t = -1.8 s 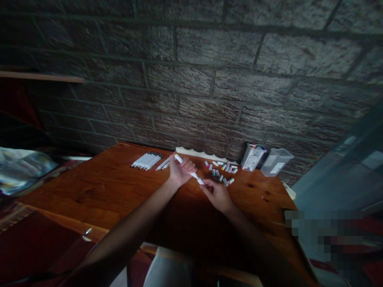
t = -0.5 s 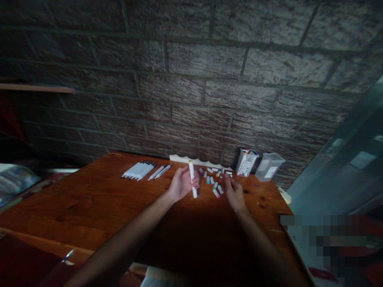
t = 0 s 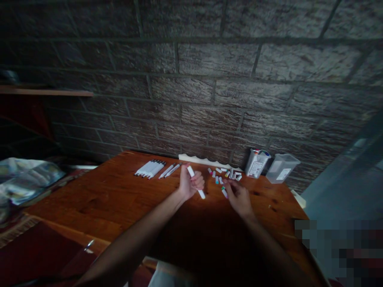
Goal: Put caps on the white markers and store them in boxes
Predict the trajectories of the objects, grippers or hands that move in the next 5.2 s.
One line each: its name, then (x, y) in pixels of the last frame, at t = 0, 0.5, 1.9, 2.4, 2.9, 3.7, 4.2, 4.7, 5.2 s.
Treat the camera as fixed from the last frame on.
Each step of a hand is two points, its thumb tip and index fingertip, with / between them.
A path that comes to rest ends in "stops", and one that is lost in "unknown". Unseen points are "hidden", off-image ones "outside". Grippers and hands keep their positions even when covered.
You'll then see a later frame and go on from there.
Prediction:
white marker with yellow cap: (196, 183) (209, 195) hidden hidden hidden hidden hidden hidden hidden
white marker with green cap: (172, 171) (172, 171) (194, 177) (208, 181) (206, 180) (208, 180) (203, 175) (208, 176) (214, 176)
white marker cap: hidden hidden hidden hidden hidden (226, 184) (216, 189) (216, 189) (218, 184)
left hand: (186, 160)/(192, 178) (216, 186)/(220, 193) (194, 178)/(195, 178) (204, 176)/(205, 170) (203, 175)/(206, 170) (206, 176)/(210, 172) (200, 169)/(201, 167) (204, 169)/(204, 168) (213, 175)/(213, 173)
right hand: (225, 182)/(222, 181) (223, 181)/(222, 186) (240, 183)/(238, 189) (234, 186)/(232, 189) (229, 191)/(228, 189) (225, 187)/(222, 184) (218, 195)/(218, 187) (219, 194)/(220, 189) (222, 189)/(228, 190)

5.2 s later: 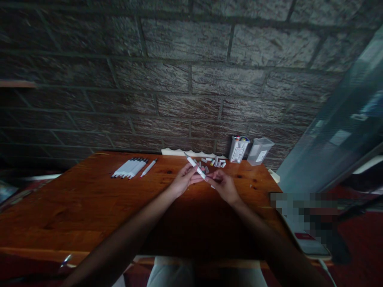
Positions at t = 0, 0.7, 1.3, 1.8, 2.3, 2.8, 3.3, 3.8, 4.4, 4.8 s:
white marker with green cap: (197, 168) (198, 171) (198, 172) (199, 174) (194, 166) (194, 166) (186, 162) (185, 163) (201, 174) (203, 174)
white marker cap: (203, 175) (198, 181) (195, 184) hidden hidden hidden (184, 175) (185, 176) (193, 187) hidden
white cap with green end: hidden hidden (219, 163) (217, 163) (228, 166) stops
left hand: (198, 168)/(198, 165) (201, 176)/(202, 175) (200, 177)/(200, 176) (199, 179)/(201, 174) (195, 173)/(195, 170) (195, 172)/(194, 170) (189, 166)/(187, 165) (189, 166)/(188, 165) (201, 179)/(202, 177) (202, 181)/(203, 178)
right hand: (207, 179)/(213, 179) (225, 167)/(224, 167) (217, 166)/(216, 161) (215, 167)/(215, 161) (229, 168)/(228, 165) unknown

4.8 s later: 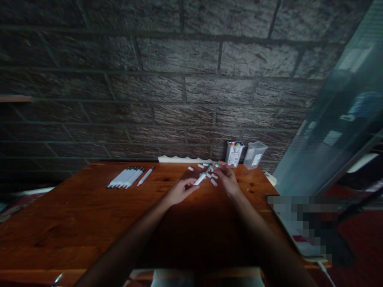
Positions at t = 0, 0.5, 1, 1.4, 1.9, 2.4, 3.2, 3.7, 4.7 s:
white marker with green cap: (200, 180) (201, 181) (199, 183) (194, 181) (181, 182) (179, 181) (185, 187) (177, 186) (184, 189)
white cap with green end: (215, 167) (213, 166) (209, 171) (196, 175) (179, 171) (176, 170) (183, 180) (175, 177) (183, 183)
left hand: (199, 187)/(201, 184) (200, 188)/(202, 185) (199, 189)/(202, 184) (195, 180)/(199, 187) (172, 165)/(180, 184) (167, 162)/(179, 181) (185, 171)/(183, 188) (174, 164)/(180, 183) (184, 170)/(186, 189)
right hand: (215, 168)/(216, 165) (214, 170)/(216, 165) (210, 176)/(210, 169) (202, 185)/(198, 179) (211, 174)/(210, 173) (214, 171)/(212, 171) (217, 171)/(216, 171) (214, 174)/(212, 174) (212, 177)/(210, 177)

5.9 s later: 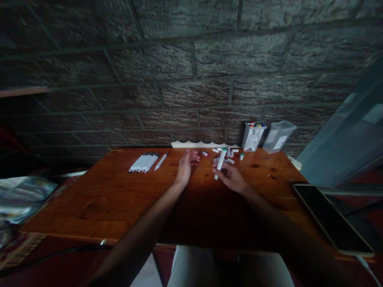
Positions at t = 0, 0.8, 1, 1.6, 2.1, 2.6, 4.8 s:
white marker with green cap: (220, 163) (232, 164) (232, 164) (221, 162) (229, 161) hidden (225, 155)
white cap with green end: (223, 153) (234, 159) (233, 159) (219, 153) (230, 155) hidden (225, 147)
left hand: (189, 149)/(197, 154) (208, 164)/(209, 169) (207, 164)/(206, 170) (206, 164)/(206, 168) (207, 166)/(207, 169) stops
right hand: (214, 170)/(213, 168) (219, 162)/(224, 174) (219, 162)/(225, 175) (216, 167)/(215, 168) (219, 165)/(223, 172) unknown

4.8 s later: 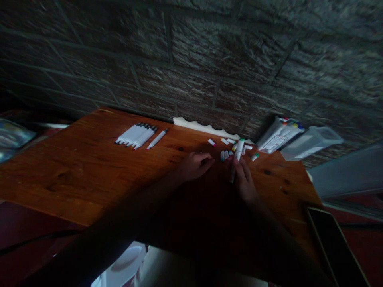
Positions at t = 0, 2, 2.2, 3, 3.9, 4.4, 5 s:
white marker with green cap: (238, 155) (314, 111) (314, 114) (288, 115) (209, 146) (252, 105) hidden
white cap with green end: (241, 144) (331, 104) (325, 107) (294, 105) (275, 95) (260, 87) hidden
right hand: (235, 162)/(227, 162) (293, 112)/(298, 120) (297, 113)/(309, 121) (294, 103)/(308, 95) (227, 145)/(224, 137) (249, 113)/(271, 79) (295, 118)/(299, 106)

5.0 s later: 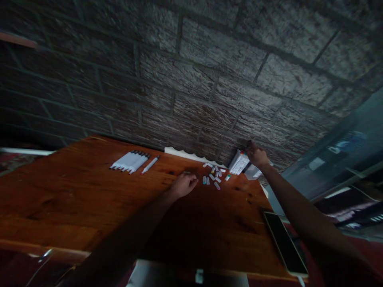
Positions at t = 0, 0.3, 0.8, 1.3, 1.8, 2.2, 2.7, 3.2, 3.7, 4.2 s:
white marker with teal cap: (150, 164) (150, 164) (164, 165) (177, 166) (197, 181) (202, 182) (188, 170) (189, 173) (197, 174) (206, 174)
white cap with teal end: hidden hidden hidden hidden (214, 180) (203, 185) (206, 181) (202, 182) (201, 184) (207, 179)
left hand: (197, 180)/(194, 185) (197, 181)/(196, 183) (160, 167)/(161, 165) (174, 170)/(174, 168) (198, 182)/(198, 177) (204, 187)/(204, 177) (181, 158)/(185, 161) (182, 160)/(186, 164) (187, 161)/(194, 165) (197, 170)/(198, 170)
right hand: (247, 150)/(249, 143) (241, 159)/(241, 159) (218, 180)/(217, 179) (213, 184)/(212, 182) (217, 179)/(215, 176) (209, 186)/(205, 184) (211, 184)/(207, 179) (207, 186)/(203, 182) (205, 187)/(201, 183) (212, 184)/(208, 179)

